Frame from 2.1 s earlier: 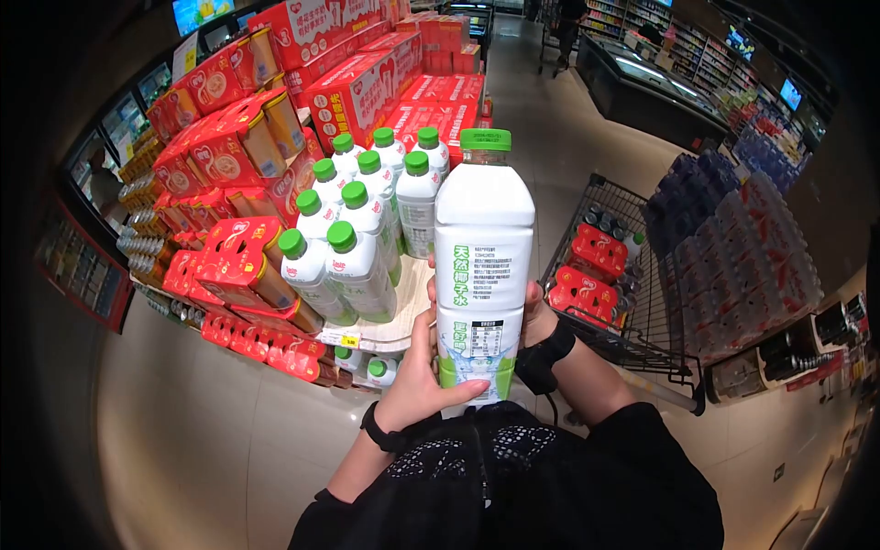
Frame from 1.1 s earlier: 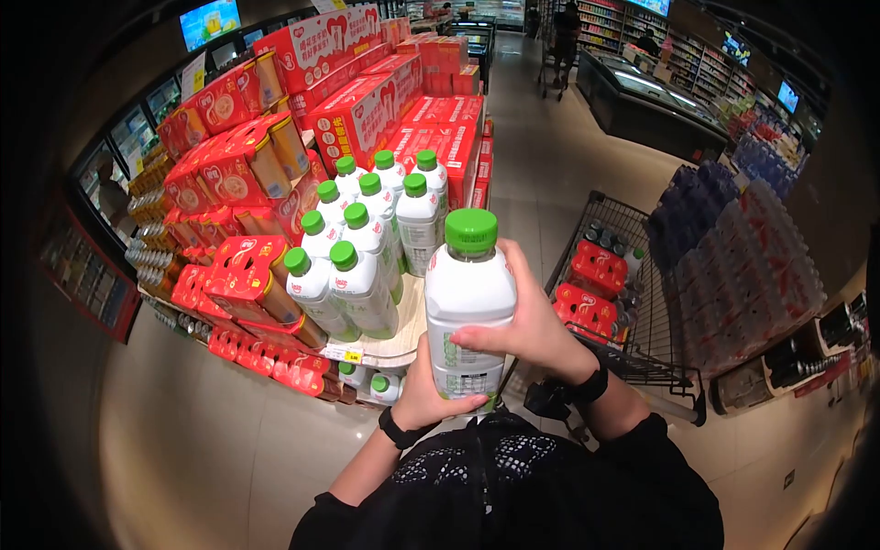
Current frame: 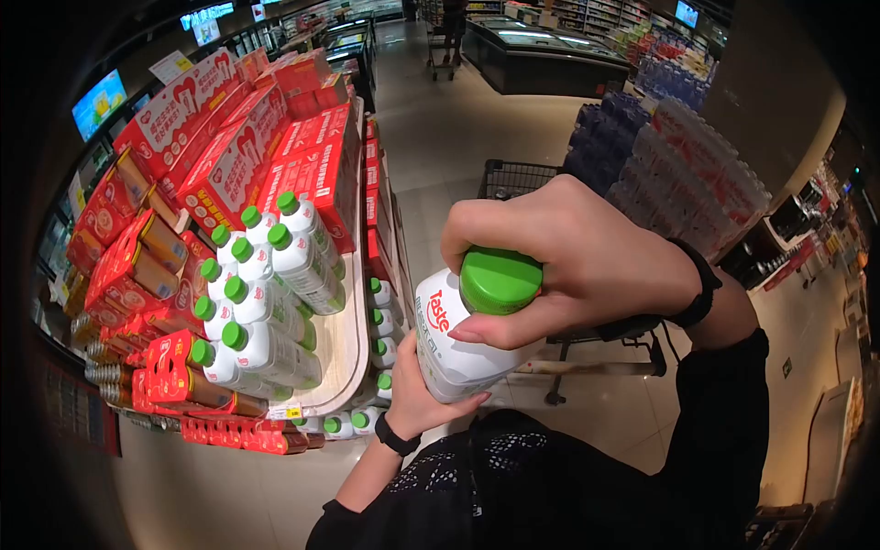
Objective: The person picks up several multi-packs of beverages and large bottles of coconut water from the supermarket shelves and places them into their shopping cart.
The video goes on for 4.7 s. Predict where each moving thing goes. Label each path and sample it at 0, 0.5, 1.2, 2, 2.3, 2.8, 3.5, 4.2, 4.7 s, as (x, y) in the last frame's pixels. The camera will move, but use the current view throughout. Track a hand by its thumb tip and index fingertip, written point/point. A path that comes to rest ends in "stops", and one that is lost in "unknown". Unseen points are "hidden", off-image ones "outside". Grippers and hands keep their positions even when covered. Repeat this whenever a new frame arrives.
white coconut water bottle with green cap: (470, 323) (607, 150) (556, 175) (547, 199) stops
black wire shopping cart: (550, 275) (550, 275) (550, 275) (550, 275) (550, 275) (522, 262) (530, 257) (521, 214) (500, 182)
left hand: (484, 398)/(427, 323) (494, 331)/(471, 298) (495, 339)/(474, 321) (497, 331)/(481, 326) (495, 332)/(485, 323) (485, 364)/(486, 351) (496, 358)/(487, 351) (524, 270)/(512, 266) (512, 207)/(493, 214)
right hand: (475, 332)/(473, 257) (602, 129)/(615, 118) (557, 169)/(565, 160) (549, 197)/(550, 190) (545, 155)/(545, 148) (566, 366)/(557, 355) (578, 363)/(585, 356) (587, 265)/(592, 261) (563, 210)/(564, 207)

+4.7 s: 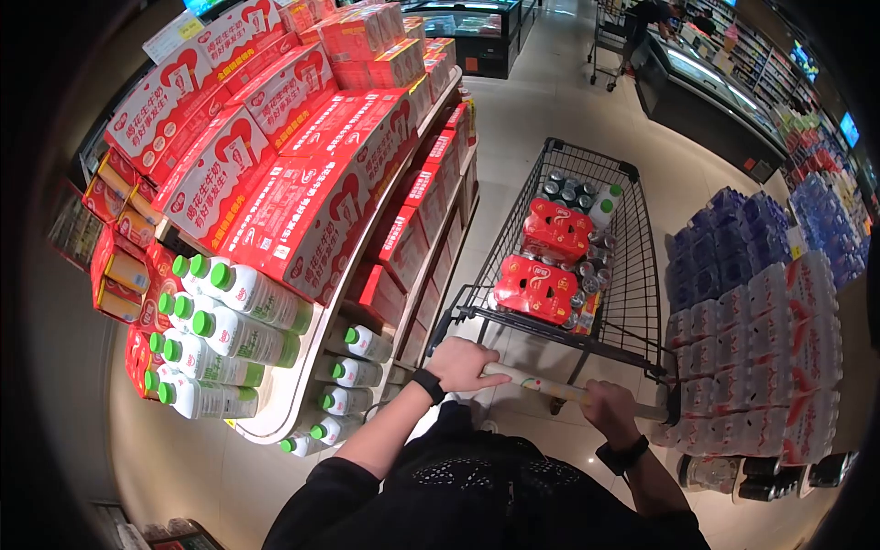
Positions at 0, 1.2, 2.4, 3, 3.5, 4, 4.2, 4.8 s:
black wire shopping cart: (567, 268) (533, 172) (538, 114) (529, 98) (526, 88) (526, 77) stops
left hand: (508, 381)/(486, 365) (496, 220)/(479, 221) (520, 140)/(503, 140) (522, 118)/(505, 122) (519, 101)/(508, 104) (515, 99)/(502, 102) (516, 95)/(503, 98) (522, 99)/(510, 100)
right hand: (586, 399)/(590, 395) (570, 248)/(576, 244) (578, 165)/(580, 158) (574, 135)/(578, 130) (569, 119)/(573, 113) (568, 106)/(564, 105) (570, 103)/(563, 104) (578, 110)/(572, 110)

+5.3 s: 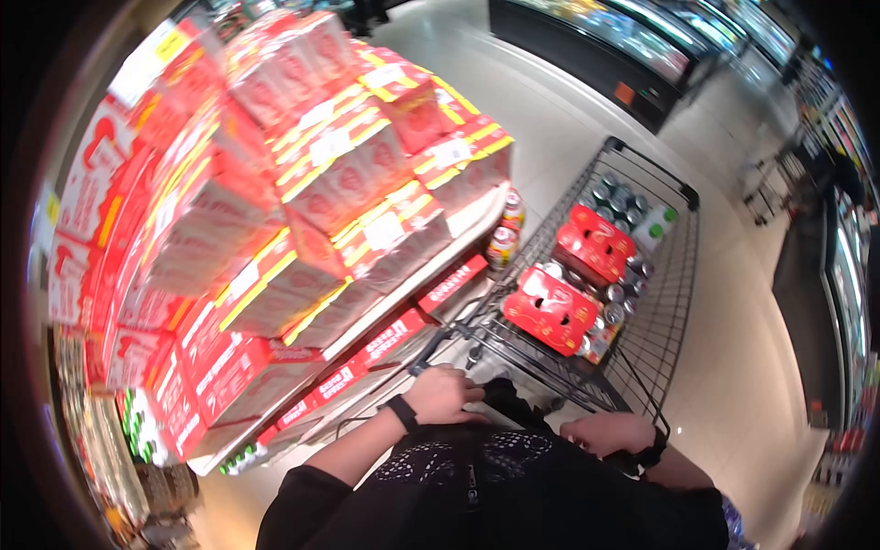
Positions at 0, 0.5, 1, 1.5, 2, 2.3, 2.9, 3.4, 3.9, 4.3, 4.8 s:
black wire shopping cart: (591, 282) (544, 325) stops
red and white six-pack of peanut milk cartons: (206, 227) (206, 227) (207, 226) (214, 277) (193, 367) (195, 380) (242, 364) (245, 381) (319, 415) (313, 389) (273, 401)
left hand: (482, 420)/(479, 399) (260, 354)/(242, 337) (214, 275)/(172, 245) (220, 305)/(158, 290) (218, 408)/(142, 368) (223, 409)/(145, 375) (212, 381)/(210, 347) (208, 412)/(198, 371) (302, 499)/(223, 423) (271, 475)/(211, 403) (264, 420)/(275, 367)
right hand: (568, 461)/(562, 444) (309, 307)/(289, 240) (241, 230)/(235, 159) (247, 270)/(237, 187) (242, 356)/(198, 277) (240, 371)/(186, 297) (245, 344)/(269, 290) (257, 339)/(271, 283) (345, 341)/(302, 335) (371, 296)/(332, 283) (292, 464)/(263, 365)

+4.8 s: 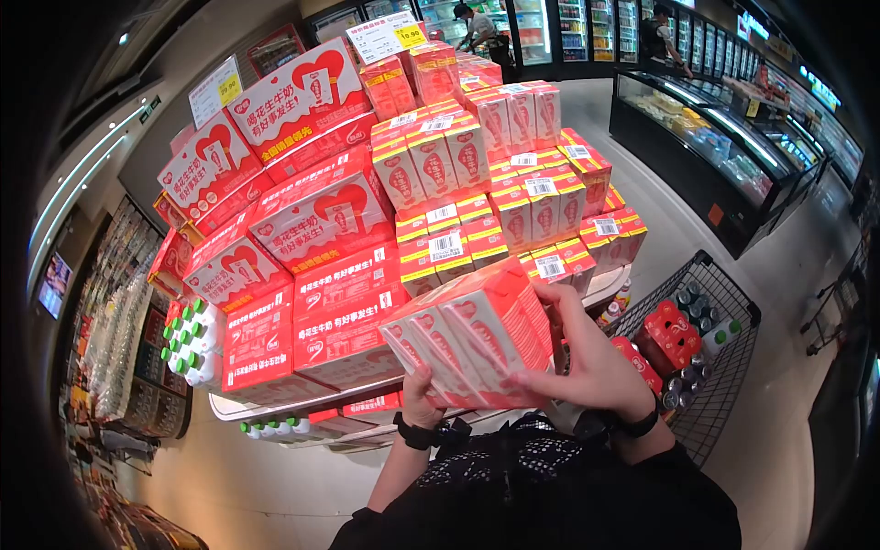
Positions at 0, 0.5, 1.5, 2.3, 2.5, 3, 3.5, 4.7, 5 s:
red and white six-pack of peanut milk cartons: (470, 341) (439, 384) (476, 360) (489, 384) (489, 392) (472, 327) (433, 202) (430, 187) (430, 187)
left hand: (420, 367)/(435, 333) (415, 375)/(455, 342) (369, 387)/(402, 337) (437, 381)/(424, 388) (432, 383)/(431, 399) (427, 347)/(385, 280) (411, 240)/(375, 180) (380, 221)/(321, 178) (547, 397)/(559, 356)
right hand: (515, 375)/(531, 289) (531, 450)/(493, 347) (512, 368)/(523, 302) (548, 389)/(560, 389) (548, 397)/(565, 402) (518, 327)/(516, 253) (464, 235)/(471, 161) (609, 212)/(613, 177) (648, 447)/(651, 431)

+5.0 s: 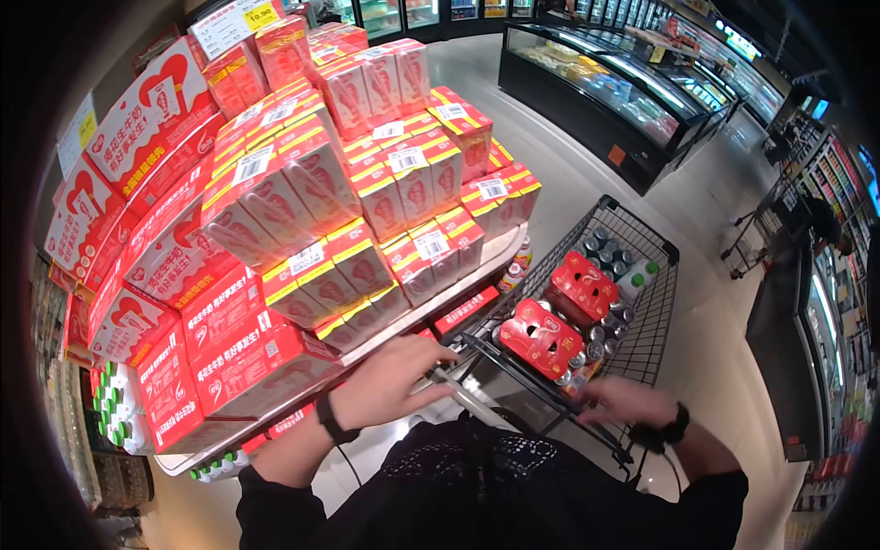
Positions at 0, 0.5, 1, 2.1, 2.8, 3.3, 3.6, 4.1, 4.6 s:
white coconut water bottle with green cap: (630, 285) (630, 285) (630, 285) (630, 285) (630, 285) (630, 285) (630, 285) (630, 285) (535, 420)
black wire shopping cart: (577, 319) (578, 339) (551, 373) (483, 503) outside outside outside (338, 548) (318, 544)
left hand: (448, 406)/(453, 358) (463, 404)/(464, 402) (448, 439)/(454, 433) (368, 517)/(368, 514) outside/(322, 549) (283, 547)/(285, 545) (265, 545)/(266, 544) (246, 543)/(247, 543) (243, 540)/(243, 540)
right hand: (580, 423)/(580, 404) (558, 478)/(567, 477) (544, 506)/(560, 506) outside outside outside outside (489, 479)/(500, 469) (479, 487)/(489, 478)

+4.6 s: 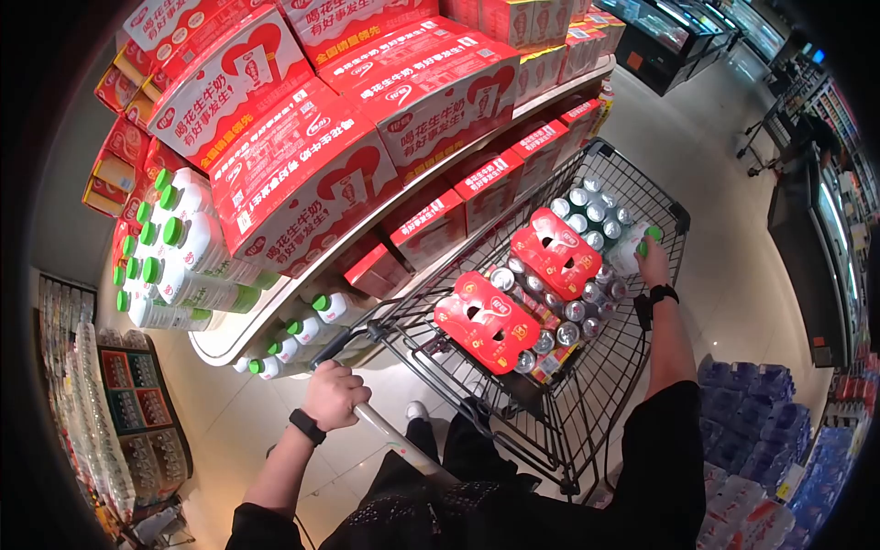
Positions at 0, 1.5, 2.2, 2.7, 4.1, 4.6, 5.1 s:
white coconut water bottle with green cap: (641, 235) (641, 235) (641, 235) (641, 235) (641, 235) (633, 237) (659, 233)
white coconut water bottle with green cap: (626, 256) (187, 394) (192, 371) (181, 328) (195, 294) stops
black wire shopping cart: (529, 305) (163, 457) (163, 457) (163, 457) (549, 311) (541, 269) (545, 283)
left hand: (356, 406)/(358, 403) (178, 471)/(168, 400) (201, 435)/(207, 358) (208, 355)/(180, 326) (377, 396)/(374, 394) (366, 399)/(360, 402) (375, 396)/(364, 398)
right hand: (636, 256)/(644, 241) (93, 303)/(111, 311) (93, 347)/(106, 326) (123, 344)/(126, 317) (663, 275)/(665, 274) (639, 237)/(646, 226) (674, 212)/(695, 206)

